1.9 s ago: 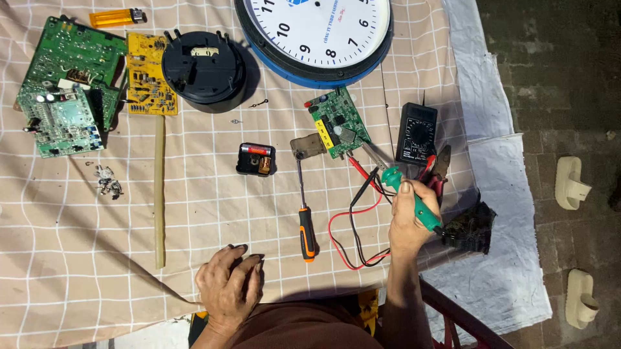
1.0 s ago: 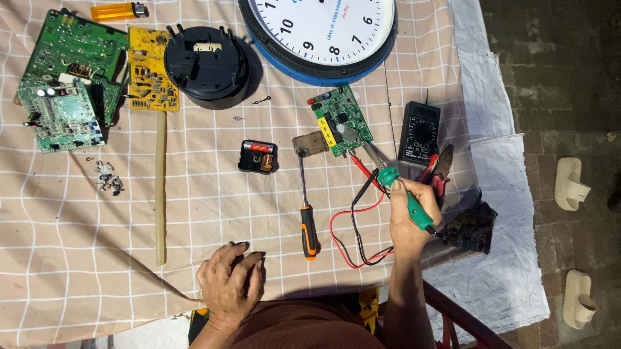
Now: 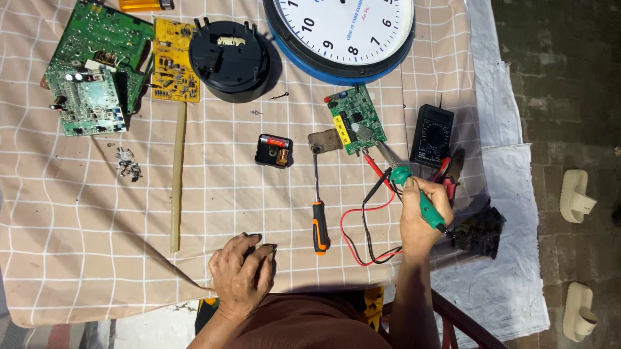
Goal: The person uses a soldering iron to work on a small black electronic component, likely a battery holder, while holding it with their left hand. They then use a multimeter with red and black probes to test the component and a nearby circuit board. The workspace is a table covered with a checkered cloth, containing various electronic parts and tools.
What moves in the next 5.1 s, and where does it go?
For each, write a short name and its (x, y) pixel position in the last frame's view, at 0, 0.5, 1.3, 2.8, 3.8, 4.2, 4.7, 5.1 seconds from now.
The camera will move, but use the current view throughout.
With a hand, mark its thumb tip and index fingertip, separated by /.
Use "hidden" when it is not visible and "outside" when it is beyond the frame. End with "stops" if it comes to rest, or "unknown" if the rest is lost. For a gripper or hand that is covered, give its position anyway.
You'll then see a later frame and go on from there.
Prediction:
green soldering iron: (409, 187) (412, 187) (410, 191) (316, 217) (310, 209) (310, 210) (381, 209) (392, 200)
left hand: (268, 254)/(269, 247) (270, 186)/(246, 139) (273, 175)/(266, 125) (270, 170)/(257, 120) stops
right hand: (412, 182)/(414, 182) (414, 182)/(417, 182) (413, 184)/(417, 184) (317, 224)/(318, 215) (307, 210)/(309, 207) (307, 210)/(308, 208) (382, 212)/(385, 208) (395, 196)/(397, 194)

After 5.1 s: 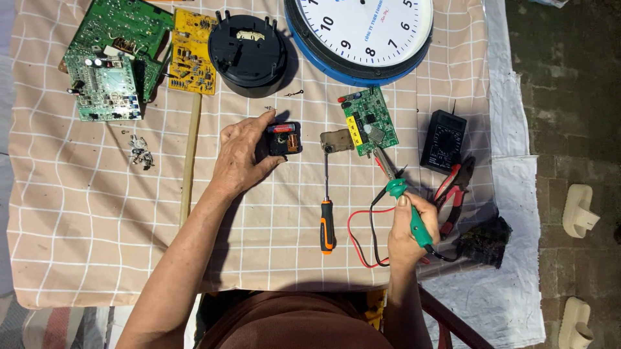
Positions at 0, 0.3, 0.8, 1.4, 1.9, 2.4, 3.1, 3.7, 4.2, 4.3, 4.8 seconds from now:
green soldering iron: (404, 201) (403, 198) (403, 197) (401, 197) (399, 199) (326, 216) (322, 202) (322, 198) (323, 197) (321, 198) (413, 184)
right hand: (407, 197)/(408, 195) (403, 194)/(406, 192) (403, 191)/(405, 190) (403, 194)/(405, 192) (400, 197)/(403, 194) (328, 222)/(330, 214) (322, 200)/(325, 197) (323, 194)/(324, 191) (322, 196)/(323, 192) (319, 197)/(320, 192) (411, 174)/(415, 176)

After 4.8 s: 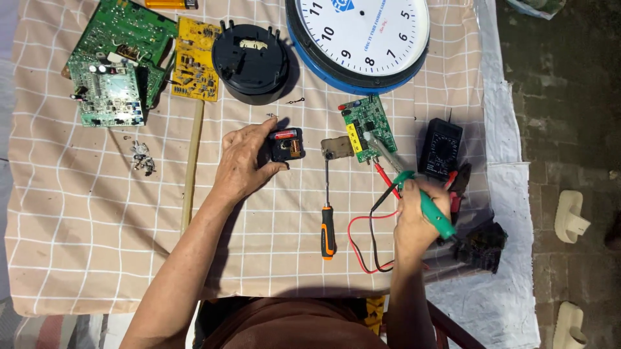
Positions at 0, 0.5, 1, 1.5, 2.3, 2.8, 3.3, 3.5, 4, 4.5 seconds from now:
green soldering iron: (412, 189) (411, 170) (407, 173) (405, 174) (403, 176) (403, 176) (392, 185) (351, 215) (315, 209) (310, 202)
right hand: (410, 180)/(415, 182) (408, 158)/(412, 160) (404, 161)/(406, 170) (402, 163)/(403, 168) (400, 165)/(404, 169) (399, 165)/(402, 168) (389, 184)/(393, 188) (344, 217)/(350, 206) (306, 206)/(307, 202) (300, 199)/(302, 194)

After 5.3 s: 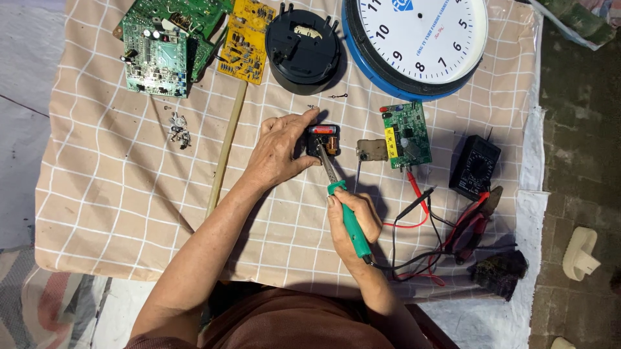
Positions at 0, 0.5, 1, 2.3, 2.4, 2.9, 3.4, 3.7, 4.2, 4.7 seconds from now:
green soldering iron: (343, 201) (344, 200) (402, 211) (426, 167) (425, 169) (425, 170) stops
right hand: (333, 196)/(336, 191) (334, 196)/(335, 191) (401, 209)/(399, 202) (424, 154)/(428, 161) (422, 156)/(427, 161) (422, 156)/(424, 163) stops

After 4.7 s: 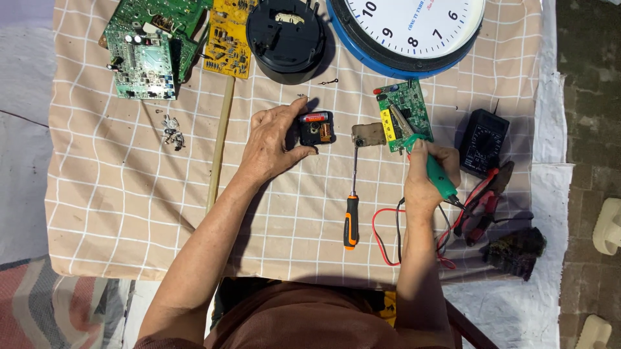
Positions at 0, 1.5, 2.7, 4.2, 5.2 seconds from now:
green soldering iron: (422, 156) (379, 207) (372, 197) (434, 144) (442, 107)
right hand: (419, 142)/(424, 150) (376, 203)/(384, 203) (368, 187)/(374, 189) (427, 126)/(432, 136) (439, 82)/(443, 97)

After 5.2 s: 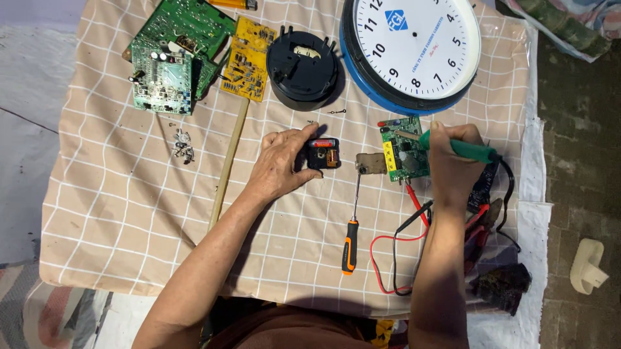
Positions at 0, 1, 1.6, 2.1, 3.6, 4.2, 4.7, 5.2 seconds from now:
green soldering iron: (441, 144) (388, 237) (355, 225) (353, 220) (350, 219) (354, 219) (393, 252) (473, 264)
right hand: (439, 122)/(443, 135) (371, 239)/(385, 231) (347, 224)/(354, 224) (345, 213)/(352, 217) (341, 211)/(347, 215) (349, 214)/(352, 218) (380, 247)/(393, 243) (477, 253)/(469, 265)

